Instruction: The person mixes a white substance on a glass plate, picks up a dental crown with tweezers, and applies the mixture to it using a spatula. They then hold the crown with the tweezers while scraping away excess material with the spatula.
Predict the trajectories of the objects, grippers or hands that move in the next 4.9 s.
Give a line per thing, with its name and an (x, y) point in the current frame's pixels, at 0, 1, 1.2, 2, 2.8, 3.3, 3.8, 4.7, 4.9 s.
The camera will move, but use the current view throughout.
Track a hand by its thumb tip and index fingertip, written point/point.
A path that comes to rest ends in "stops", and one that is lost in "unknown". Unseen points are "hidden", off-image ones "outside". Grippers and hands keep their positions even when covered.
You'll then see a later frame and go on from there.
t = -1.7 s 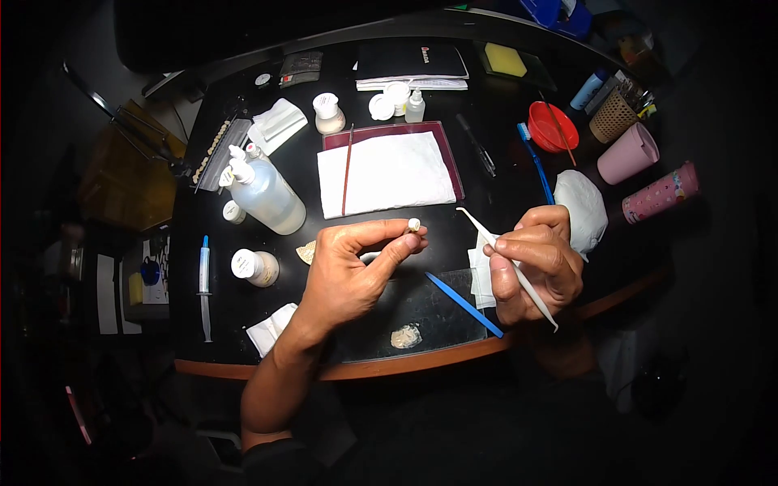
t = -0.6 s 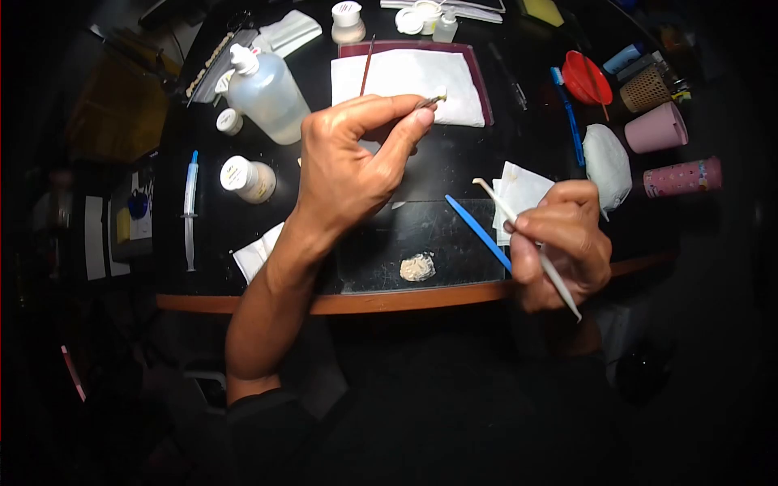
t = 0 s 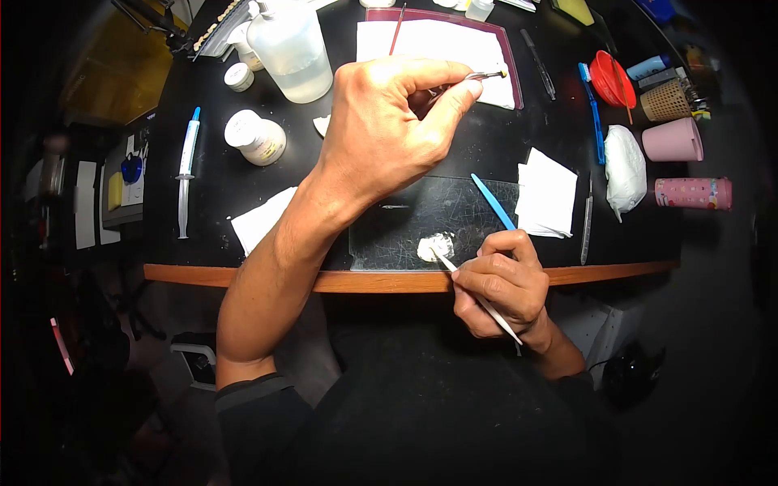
white double-ended dental spatula: (479, 298) (589, 217) (583, 209) (577, 203) (580, 193) (571, 199) (583, 187) (572, 194) (574, 192)
metal tweezers: (457, 85) (474, 107) (476, 109) (474, 113) stops
small white dental crown: (502, 70) (515, 110) (516, 115) (516, 114) (521, 115) (520, 112) (516, 107) stops
left hand: (470, 91)/(471, 75) (490, 107)/(507, 89) (484, 108)/(505, 90) (480, 112)/(501, 95) (483, 114)/(501, 98) (479, 111)/(500, 96) (489, 120)/(493, 105) stops
right hand: (465, 281)/(459, 274) (565, 197)/(589, 191) (557, 193)/(581, 188) (549, 188)/(570, 180) (553, 179)/(571, 169) (546, 186)/(563, 176) (557, 172)/(577, 157) (546, 180)/(560, 166) (547, 177)/(563, 162)

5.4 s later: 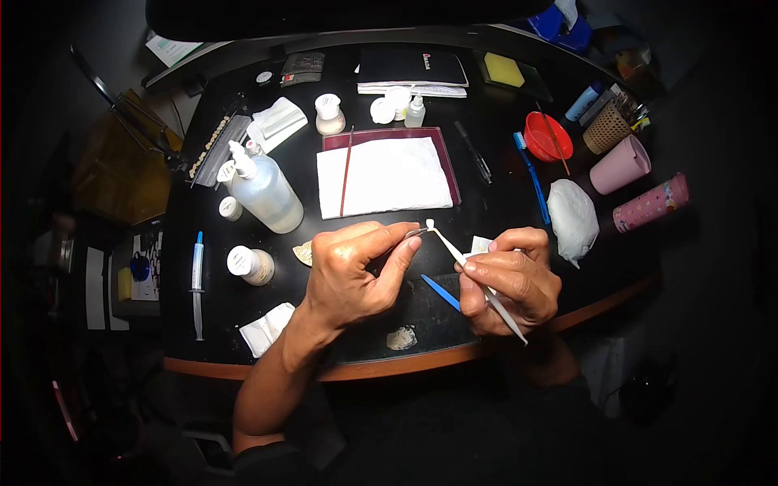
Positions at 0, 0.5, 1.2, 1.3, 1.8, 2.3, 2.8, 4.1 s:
white double-ended dental spatula: (481, 283) (482, 281) (493, 284) (501, 283) (511, 279) (499, 262) (443, 272) (514, 304)
metal tweezers: (399, 241) (399, 240) (391, 242) (394, 245) (386, 246) (393, 248) (387, 243) (399, 222)
small white dental crown: (430, 224) (430, 223) (427, 219) (431, 230) (421, 232) (383, 191) (370, 183) (427, 223)
left hand: (414, 241)/(413, 230) (412, 241)/(412, 228) (411, 235)/(411, 227) (413, 237)/(416, 227) (411, 232)/(416, 222) (395, 212)/(407, 216) (387, 207)/(398, 214) (400, 223)/(408, 203)
right hand: (464, 273)/(466, 263) (466, 273)/(469, 263) (480, 276)/(481, 268) (489, 275)/(490, 269) (499, 271)/(502, 265) (481, 252)/(482, 243) (435, 272)/(430, 256) (484, 302)/(489, 292)

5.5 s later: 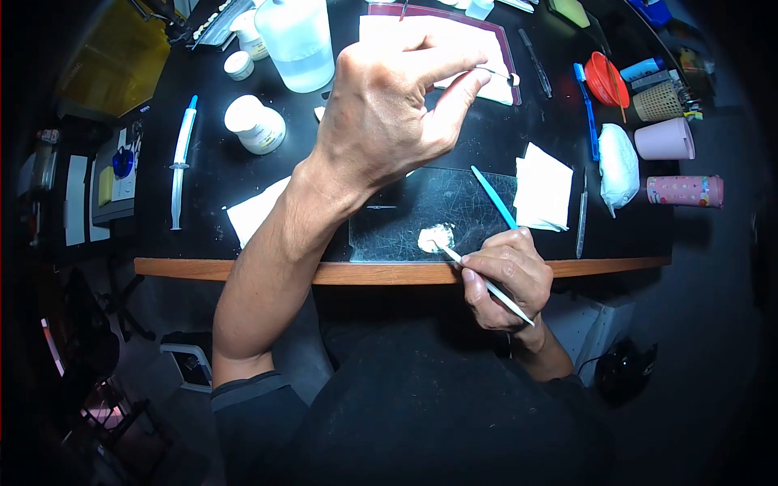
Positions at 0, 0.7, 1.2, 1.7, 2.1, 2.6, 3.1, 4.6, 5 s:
white double-ended dental spatula: (484, 282) (624, 201) (597, 181) (591, 180) stops
metal tweezers: (468, 72) (482, 90) (481, 99) (481, 99) (480, 100) (479, 99) (479, 100) (480, 96) (479, 92)
small white dental crown: (512, 80) (523, 103) (517, 118) (515, 118) (513, 115) (514, 116) (514, 118) (517, 112) (518, 109)
left hand: (469, 77)/(483, 60) (484, 96)/(498, 74) (490, 108)/(501, 87) (487, 107)/(501, 84) (485, 106)/(500, 85) (487, 107)/(500, 87) (486, 107)/(499, 86) (485, 107)/(497, 77) (484, 104)/(499, 76)
right hand: (474, 269)/(469, 260) (606, 197)/(614, 176) (575, 174)/(592, 159) (560, 167)/(579, 153) (563, 171)/(582, 159) (559, 177)/(579, 162) (556, 168)/(576, 155) (564, 167)/(578, 155) (568, 166)/(582, 153)

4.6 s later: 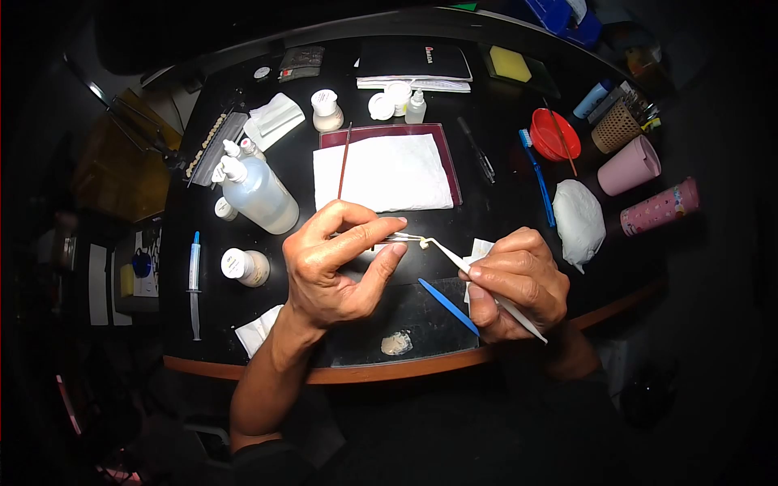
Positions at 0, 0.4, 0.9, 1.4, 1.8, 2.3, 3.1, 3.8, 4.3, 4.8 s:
white double-ended dental spatula: (490, 287) (489, 287) (490, 287) (488, 287) (478, 323) (448, 345) (451, 349) (488, 286) stops
metal tweezers: (389, 239) (386, 239) (386, 239) (386, 238) (371, 219) (377, 225) (384, 226) (391, 241) stops
small white dental crown: (423, 243) (422, 241) (421, 242) (422, 241) (407, 217) (415, 222) (416, 225) (425, 243) stops
left hand: (397, 246)/(399, 221) (394, 244)/(399, 221) (392, 247)/(398, 220) (391, 246)/(397, 222) (379, 225)/(382, 208) (385, 228)/(390, 208) (383, 231)/(388, 210) (395, 247)/(400, 225) stops
right hand: (467, 282)/(469, 274) (470, 281)/(471, 273) (468, 280)/(471, 272) (467, 281)/(468, 272) (463, 320)/(452, 315) (434, 347)/(418, 343) (433, 348)/(422, 345) (470, 281)/(471, 271) stops

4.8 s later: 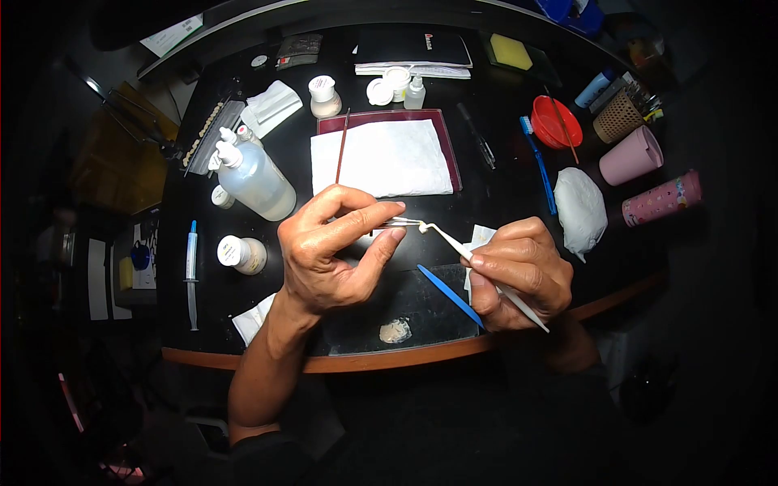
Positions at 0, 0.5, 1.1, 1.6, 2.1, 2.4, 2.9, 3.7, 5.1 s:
right hand: (473, 267)/(473, 259) (466, 268)/(467, 261) (467, 273)/(467, 267) (466, 274)/(464, 269) (461, 275)/(460, 270) (462, 273)/(461, 264) (465, 269)/(467, 257) (473, 268)/(473, 259) (466, 272)/(463, 266)

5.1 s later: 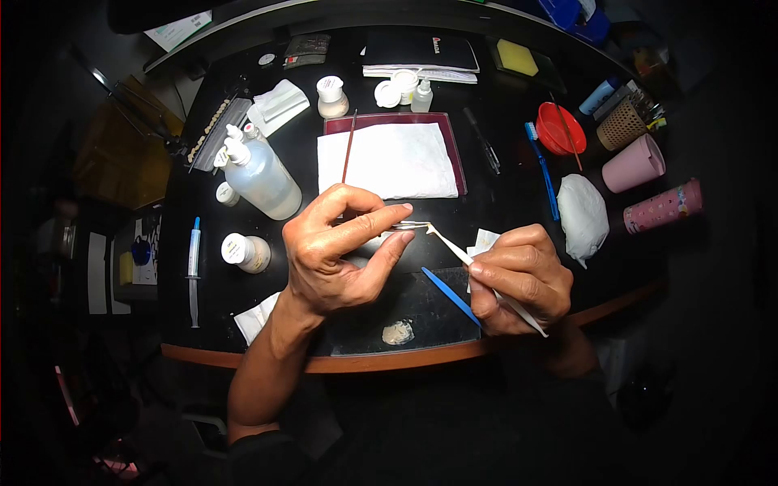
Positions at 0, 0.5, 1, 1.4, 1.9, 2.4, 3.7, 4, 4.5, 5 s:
metal tweezers: (395, 227) (394, 227) (396, 227) (396, 227) (392, 225) (394, 228) (379, 230) stops
right hand: (472, 275)/(470, 269) (469, 275)/(470, 266) (474, 269)/(475, 257) (480, 268)/(481, 256) (470, 279)/(479, 266) (483, 272)/(485, 262) (485, 268)/(481, 259) stops

